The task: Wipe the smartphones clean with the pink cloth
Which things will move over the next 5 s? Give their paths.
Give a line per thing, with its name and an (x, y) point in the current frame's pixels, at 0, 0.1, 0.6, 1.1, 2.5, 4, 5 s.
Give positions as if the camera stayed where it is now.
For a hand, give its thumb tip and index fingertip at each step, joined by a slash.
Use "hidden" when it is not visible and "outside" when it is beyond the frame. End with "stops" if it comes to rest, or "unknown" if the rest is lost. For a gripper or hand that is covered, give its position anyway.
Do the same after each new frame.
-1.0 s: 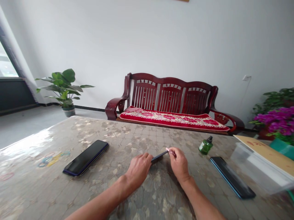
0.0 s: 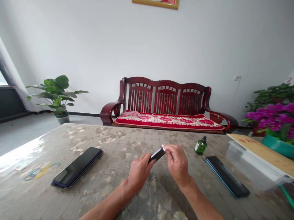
dark blue smartphone: (154, 157) (154, 157) (149, 160) stops
small pink cloth: (164, 148) (165, 148) (154, 153) (153, 153) (159, 158) (160, 151) (153, 154)
right hand: (168, 150)/(164, 148) (168, 150)/(165, 149) (158, 158)/(151, 156) (157, 158)/(150, 155) (165, 155)/(158, 159) (164, 156)/(156, 159) (159, 160)/(150, 157)

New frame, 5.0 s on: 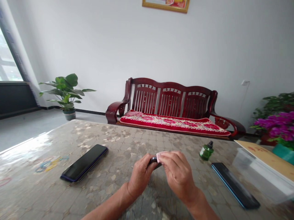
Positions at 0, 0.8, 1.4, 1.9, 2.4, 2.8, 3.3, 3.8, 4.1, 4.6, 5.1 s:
small pink cloth: (160, 156) (161, 161) (164, 162) (166, 162) (163, 161) (164, 155) (170, 154) (164, 156) stops
left hand: (156, 161)/(156, 164) (148, 155)/(148, 157) (150, 154)/(149, 153) (154, 162)/(154, 164) (153, 166)/(154, 167) (148, 162)/(149, 162) (148, 161)/(149, 162) (148, 160)/(149, 161) (148, 160)/(149, 162) stops
right hand: (166, 162)/(158, 158) (157, 162)/(156, 158) (159, 166)/(158, 161) (168, 162)/(165, 164) (164, 160)/(161, 163) (168, 156)/(163, 156) (173, 156)/(170, 155) (167, 161)/(160, 158) (168, 161)/(161, 158) stops

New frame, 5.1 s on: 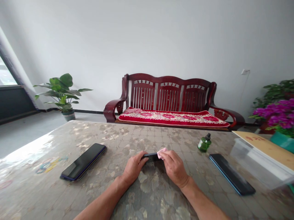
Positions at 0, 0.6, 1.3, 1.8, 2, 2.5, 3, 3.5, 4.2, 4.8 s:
small pink cloth: (161, 153) (164, 150) (169, 148) (171, 148) (166, 150) (171, 147) (171, 147) (157, 152) (173, 146) (174, 149)
right hand: (165, 157)/(158, 154) (167, 155)/(161, 151) (171, 151)/(166, 150) (173, 152)/(168, 149) (168, 154)/(163, 152) (175, 151)/(170, 148) (175, 150)/(170, 147) (159, 156)/(153, 154) (176, 148)/(171, 145) (174, 150)/(172, 149)

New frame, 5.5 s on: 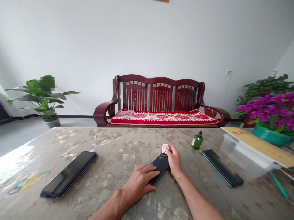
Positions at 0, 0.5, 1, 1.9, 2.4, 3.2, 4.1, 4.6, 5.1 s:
dark blue smartphone: (157, 169) (157, 172) (160, 175) stops
small pink cloth: (165, 148) (160, 150) (157, 150) (159, 155) (158, 155) (159, 161) (154, 161) (156, 166) (159, 169)
left hand: (155, 191)/(160, 174) (161, 202)/(165, 176) (166, 206)/(168, 183) (159, 200)/(164, 184) (158, 200)/(164, 183) (160, 200)/(163, 185) (161, 200)/(163, 187) (162, 198)/(163, 189) (161, 199)/(161, 192)
right hand: (167, 149)/(165, 146) (163, 151)/(160, 148) (158, 151)/(155, 148) (162, 156)/(157, 159) (162, 156)/(157, 159) (163, 162)/(157, 164) (159, 163)/(152, 164) (160, 168)/(153, 170) (163, 170)/(157, 173)

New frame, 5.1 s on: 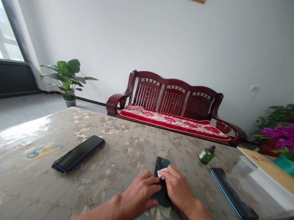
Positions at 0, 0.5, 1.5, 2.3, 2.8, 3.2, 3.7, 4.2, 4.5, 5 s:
dark blue smartphone: (162, 182) (163, 180) (162, 176) (162, 177) (163, 175) (163, 174) (163, 175) (163, 176) (162, 175) (160, 173)
small pink cloth: (162, 173) (163, 170) (159, 162) (161, 172) (165, 167) (165, 157) (163, 170) (162, 172) (162, 174) (162, 175)
left hand: (161, 206)/(161, 198) (159, 202)/(160, 196) (158, 193)/(160, 193) (158, 193)/(159, 194) (157, 192)/(162, 190) (157, 192)/(162, 190) (156, 192)/(162, 190) (156, 191)/(162, 190) (155, 181)/(159, 185) (151, 166)/(171, 165)
right hand: (167, 176)/(159, 177) (167, 173)/(160, 173) (164, 163)/(158, 164) (165, 175)/(158, 176) (170, 168)/(163, 169) (168, 157)/(163, 159) (169, 171)/(161, 171) (167, 173)/(160, 174) (167, 176)/(160, 177) (167, 177)/(160, 178)

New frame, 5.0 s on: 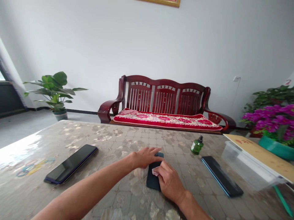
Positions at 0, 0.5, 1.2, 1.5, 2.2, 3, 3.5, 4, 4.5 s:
small pink cloth: (155, 171) (158, 168) (166, 164) (162, 166) (154, 164) (147, 166) (147, 167) (155, 164) (162, 166)
left hand: (146, 165)/(164, 161) (145, 171)/(157, 159) (142, 184)/(144, 168) (143, 184)/(144, 169) stops
right hand: (160, 172)/(154, 174) (161, 169)/(156, 171) (171, 166)/(166, 168) (165, 167)/(160, 168) (157, 165)/(152, 167) (150, 167)/(146, 169) (151, 168)/(147, 170) (159, 165)/(154, 167) (166, 166)/(161, 168)

